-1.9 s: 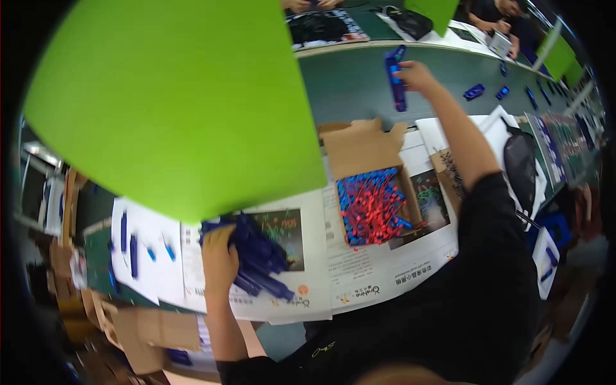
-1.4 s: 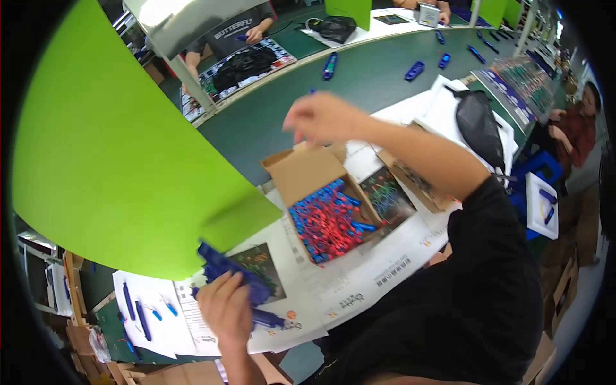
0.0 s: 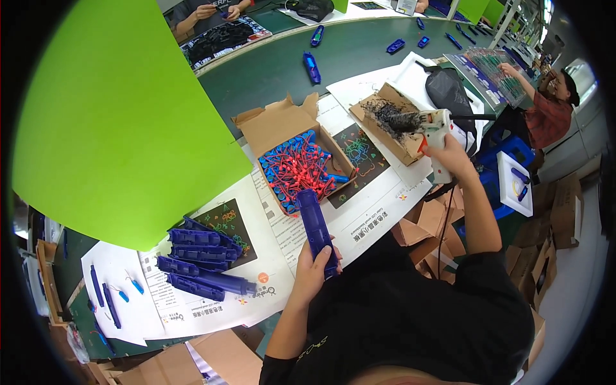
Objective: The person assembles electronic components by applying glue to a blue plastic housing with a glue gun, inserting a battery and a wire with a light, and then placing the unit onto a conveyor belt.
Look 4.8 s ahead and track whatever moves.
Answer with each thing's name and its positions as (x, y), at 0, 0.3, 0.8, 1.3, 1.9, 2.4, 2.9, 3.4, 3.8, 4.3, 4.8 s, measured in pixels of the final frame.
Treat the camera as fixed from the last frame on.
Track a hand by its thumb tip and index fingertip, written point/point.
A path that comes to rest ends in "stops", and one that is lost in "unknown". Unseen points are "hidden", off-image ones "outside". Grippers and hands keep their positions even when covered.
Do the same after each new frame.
blue plastic housing: (317, 233) (308, 222) (298, 283) (304, 280) (252, 222) stops
blue plastic housing: (396, 46) (396, 46) (402, 47) (399, 33) (343, 151) (311, 215) (306, 223) (303, 221) (307, 219) (320, 223) (318, 225)
blue battery with red wire: hidden hidden hidden hidden hidden hidden hidden (343, 109) (325, 198) (312, 218) (312, 220)
left hand: (328, 245)/(330, 236) (322, 240)/(319, 233) (312, 285)/(307, 281) (319, 280)/(315, 278) (263, 237)/(240, 226) (314, 233)/(305, 214) (308, 235)/(303, 220) (308, 233)/(303, 214) (314, 231)/(313, 215) (318, 229)/(323, 214) (324, 230)/(323, 217)
right hand: (427, 147)/(433, 137) (435, 128)/(446, 135) (398, 41)/(403, 35) (402, 39)/(400, 38) (389, 159)/(384, 167) (338, 247)/(348, 238) (339, 154)/(332, 141) (341, 122)/(342, 111) (333, 183)/(325, 174) (317, 212)/(315, 201) (315, 215)/(317, 206)

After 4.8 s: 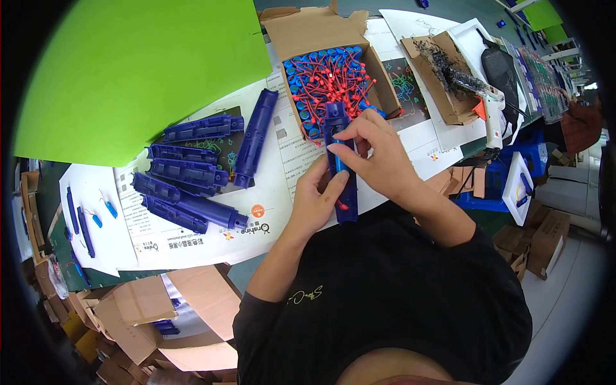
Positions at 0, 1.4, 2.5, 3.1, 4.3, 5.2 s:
blue plastic housing: (255, 138) (264, 128) (323, 174) (326, 180) (316, 175) (324, 180)
blue plastic housing: (341, 164) outside outside stops
white hot glue gun: (487, 95) (487, 95) (488, 97) (491, 84) (445, 184) (442, 173)
blue battery with red wire: (340, 158) outside outside stops
left hand: (345, 170)/(344, 153) (270, 164)/(253, 145) (321, 177)/(316, 151) (331, 182)/(324, 159) (287, 163)/(319, 145) (304, 172)/(333, 173)
right hand: (340, 150)/(344, 139) outside (498, 116)/(491, 123) (477, 112)/(470, 105) (437, 233)/(422, 212) (433, 206)/(421, 182)

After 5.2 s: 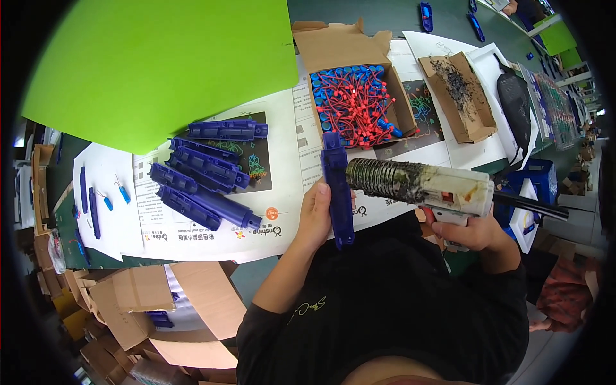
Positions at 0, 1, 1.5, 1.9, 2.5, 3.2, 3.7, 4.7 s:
blue plastic housing: (338, 191) (306, 186) (309, 184) (310, 186) (317, 186) (334, 189) (348, 192) (402, 13)
white hot glue gun: (450, 191) (502, 124) stops
blue battery with red wire: hidden hidden hidden hidden (418, 118) (329, 187) (343, 186) hidden
left hand: (320, 180)/(347, 185) (279, 179)/(315, 160) (283, 175)/(317, 160) (282, 176)/(317, 160) (292, 173)/(324, 158) (314, 174)/(343, 174) (353, 193)/(359, 184) (311, 110)/(272, 90)
right hand: (441, 222)/(430, 198) (504, 127)/(498, 130) (468, 104)/(467, 105) (399, 125)/(394, 119) (422, 115)/(411, 93) (328, 171)/(331, 160) (354, 185)/(343, 162) outside

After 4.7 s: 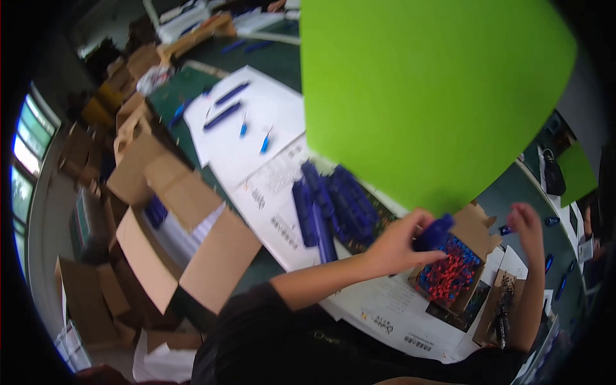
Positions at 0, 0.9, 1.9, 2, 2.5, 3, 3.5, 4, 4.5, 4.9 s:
blue plastic housing: (433, 234) (380, 303) (384, 298) (386, 299) (386, 300) (386, 301) (377, 287) (374, 293) stops
white hot glue gun: (502, 322) (500, 353) (488, 365) (462, 365) (429, 364) (444, 351) (480, 359) (500, 346) stops
left hand: (440, 256)/(434, 225) (393, 274)/(404, 297) (395, 270)/(411, 289) (395, 271)/(412, 289) (397, 273)/(412, 292) (394, 275)/(401, 297) (380, 260)/(398, 279) (380, 265)/(398, 280) (383, 265)/(400, 282) (386, 265)/(402, 283)
right hand: (517, 217)/(515, 208) (487, 363)/(479, 365) outside/(472, 361) outside/(440, 362) (408, 379)/(408, 372) (422, 367)/(429, 349) (460, 376)/(476, 354) (500, 348)/(488, 352) (471, 288)/(475, 280) (460, 288)/(465, 283)

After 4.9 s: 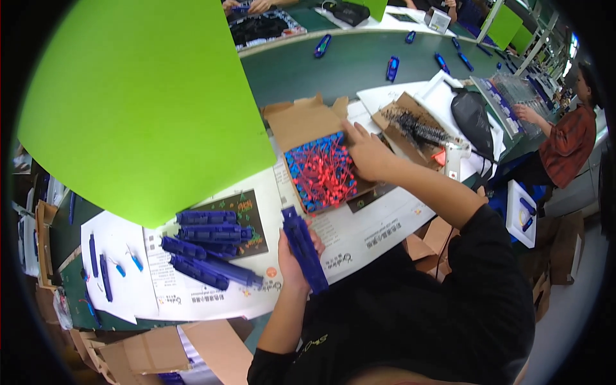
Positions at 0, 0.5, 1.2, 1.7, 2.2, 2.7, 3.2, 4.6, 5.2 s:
blue plastic housing: (304, 249) (308, 245) (332, 241) (332, 241) (335, 243) (322, 243) (327, 156) (354, 90) (354, 90)
white hot glue gun: (449, 143) (449, 143) (449, 143) (449, 143) (449, 143) (449, 143) (449, 143) (457, 131) (489, 156)
blue battery with red wire: hidden (361, 163) (354, 248) (348, 243) (334, 240) (320, 236) (329, 154) (357, 85) (357, 85)
left hand: (281, 228)/(308, 221) (295, 226)/(312, 215) (360, 249)/(339, 213) (301, 218)/(337, 211) (305, 216)/(336, 212) (333, 231)/(326, 209) (305, 209)/(266, 185) (332, 230)/(341, 224) (316, 224)/(337, 212)
right hand: (357, 161)/(357, 153) (370, 170)/(364, 160) (360, 249)/(340, 232) (347, 233)/(343, 226) (333, 236)/(333, 226) (360, 214)/(352, 203) (320, 124)/(307, 117) (450, 155)/(453, 148) (484, 187)/(472, 158)

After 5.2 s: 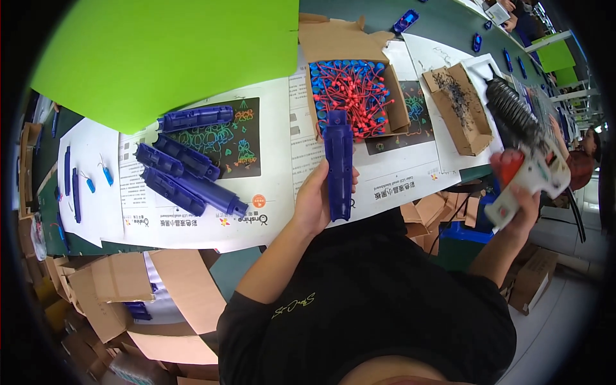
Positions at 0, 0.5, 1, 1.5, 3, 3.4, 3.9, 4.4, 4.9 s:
blue plastic housing: (338, 166) (339, 166) (345, 170) (345, 168) (289, 183) (319, 159) (321, 142) (329, 151) (354, 156)
white hot glue gun: (537, 159) (443, 208) (451, 190) (449, 188) (493, 130) stops
blue battery with red wire: hidden hidden hidden hidden hidden (361, 142) (348, 137) (404, 138) (358, 151)
left hand: (323, 157)/(349, 151) (324, 159)/(346, 150) (330, 163)/(352, 163) (331, 162)/(350, 160) (271, 181)/(303, 164) (322, 151)/(329, 147) (346, 142)/(343, 133) (339, 151)/(347, 137) (333, 145)/(357, 151)
right hand: (517, 186)/(512, 150) (431, 239)/(422, 216) (432, 221)/(424, 195) (439, 217)/(426, 193) (386, 100)/(385, 91) (370, 164)/(379, 149) (379, 164)/(364, 152) (416, 135)/(406, 116) (363, 150)/(362, 129)

